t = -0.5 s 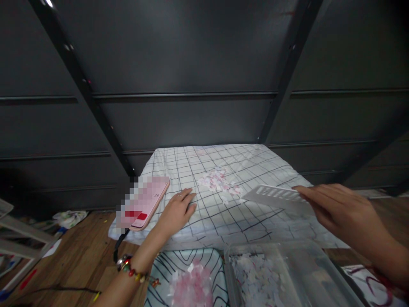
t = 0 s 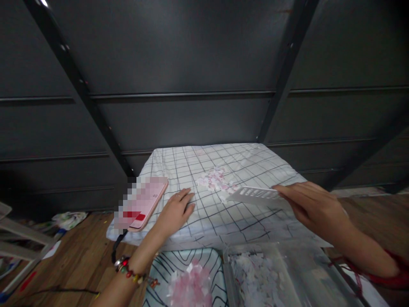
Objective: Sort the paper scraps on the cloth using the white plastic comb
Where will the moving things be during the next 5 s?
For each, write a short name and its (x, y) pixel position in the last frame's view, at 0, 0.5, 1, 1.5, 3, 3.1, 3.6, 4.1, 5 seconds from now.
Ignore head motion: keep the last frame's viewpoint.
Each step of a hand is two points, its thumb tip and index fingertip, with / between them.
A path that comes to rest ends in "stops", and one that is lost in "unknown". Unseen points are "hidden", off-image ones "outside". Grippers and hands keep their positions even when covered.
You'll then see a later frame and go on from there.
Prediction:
white plastic comb: (261, 197) (259, 194) (250, 207) (232, 238) (252, 183) (253, 182) (257, 189) (254, 188) (252, 201)
left hand: (193, 204)/(194, 195) (193, 204)/(194, 195) (193, 204)/(194, 195) (193, 205)/(194, 195) (193, 204)/(194, 195) (194, 203)/(195, 195) (201, 171)/(202, 167) (204, 174)/(201, 168) (204, 176)/(203, 170)
right hand: (287, 197)/(273, 191) (286, 195)/(272, 189) (284, 209)/(264, 202) (272, 249)/(242, 237) (278, 176)/(259, 176) (281, 177)/(262, 178) (286, 180)/(266, 182) (282, 183)/(263, 184) (286, 199)/(262, 199)

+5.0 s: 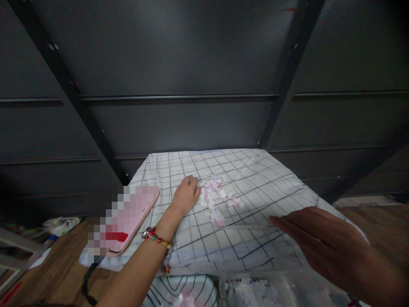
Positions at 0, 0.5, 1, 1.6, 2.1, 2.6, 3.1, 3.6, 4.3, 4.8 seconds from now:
white plastic comb: (252, 228) (251, 229) (254, 214) (250, 223) (249, 224) (258, 223) (251, 216) (254, 215) (248, 203) (245, 210)
right hand: (297, 228)/(266, 227) (302, 230)/(269, 231) (299, 217)/(267, 209) (294, 221)/(265, 219) (296, 222)/(268, 221) (310, 224)/(279, 222) (290, 218)/(265, 213) (295, 217)/(271, 211) (288, 205)/(263, 200) (288, 210)/(261, 209)

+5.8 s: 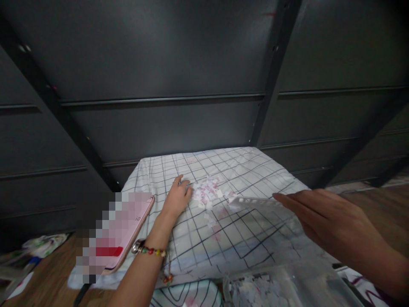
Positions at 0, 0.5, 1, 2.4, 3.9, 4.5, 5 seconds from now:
white plastic comb: (257, 204) (247, 211) (234, 214) (242, 205) (238, 212) (238, 213) (241, 204)
right hand: (302, 208)/(271, 203) (287, 205)/(256, 207) (267, 207)/(247, 206) (277, 203)/(257, 198) (278, 207)/(254, 204) (274, 206)/(252, 204) (274, 200)/(254, 197)

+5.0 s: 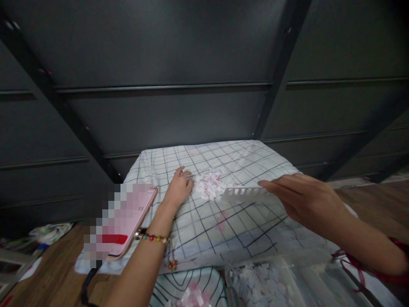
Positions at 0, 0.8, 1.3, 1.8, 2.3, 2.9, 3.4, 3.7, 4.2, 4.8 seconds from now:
white plastic comb: (247, 194) (255, 213) (228, 293) (273, 186) (277, 191) (283, 199) (282, 208) (286, 215) (317, 246) (282, 179)
white paper scrap: hidden hidden hidden hidden hidden (244, 212) (252, 226) (258, 230) hidden hidden
left hand: (190, 179)/(192, 175) (190, 179)/(192, 174) (177, 215)/(180, 205) (205, 217)/(207, 202) (215, 221)/(219, 211) (214, 220)/(219, 213) (215, 220)/(219, 215) (220, 224)/(223, 219) (227, 228)/(231, 223) (231, 221)/(235, 221)
right hand: (282, 190)/(261, 187) (303, 225)/(276, 214) (302, 306)/(246, 288) (305, 184)/(287, 176) (308, 187)/(289, 183) (314, 193)/(297, 191) (309, 195)/(291, 197) (314, 202)/(297, 205) (372, 230)/(344, 232) (308, 173)/(293, 171)

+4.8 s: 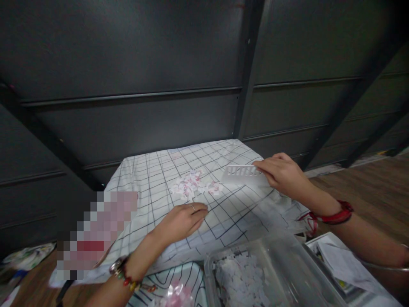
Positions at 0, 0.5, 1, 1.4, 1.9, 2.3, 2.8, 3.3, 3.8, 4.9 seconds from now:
white plastic comb: (244, 175) (245, 181) (244, 187) (245, 191) (249, 211) (240, 209) (233, 180) (243, 181) (247, 186) (232, 183)
white paper scrap: hidden hidden (221, 203) (220, 210) (222, 231) (216, 228) hidden hidden hidden hidden
right hand: (263, 168)/(252, 168) (262, 173)/(252, 173) (260, 178)/(248, 177) (263, 180)/(250, 181) (276, 195)/(262, 200) (264, 195)/(253, 201) (254, 174)/(241, 173) (270, 178)/(255, 176) (275, 181)/(258, 179) (259, 177)/(242, 176)

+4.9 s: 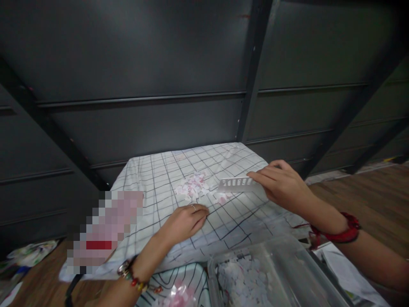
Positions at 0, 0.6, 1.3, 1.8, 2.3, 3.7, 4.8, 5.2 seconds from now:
white plastic comb: (238, 185) (249, 195) (244, 204) (245, 201) (247, 198) (228, 193) (218, 233) (200, 268)
pile of pink and white paper scraps: (197, 188) (197, 189) (197, 189) (196, 190) (196, 189) (193, 189) (190, 197) (190, 197)
left hand: (205, 216)/(210, 216) (205, 216)/(209, 217) (205, 217)/(209, 216) (205, 217)/(209, 216) (205, 216)/(209, 217) (170, 225)/(178, 223) (166, 230)/(174, 227) (165, 230)/(174, 227)
right hand: (264, 179)/(248, 179) (284, 192)/(263, 189) (274, 196)/(250, 199) (275, 195)/(255, 194) (275, 191)/(257, 190) (258, 191)/(240, 190) (256, 240)/(231, 230) (254, 275)/(219, 265)

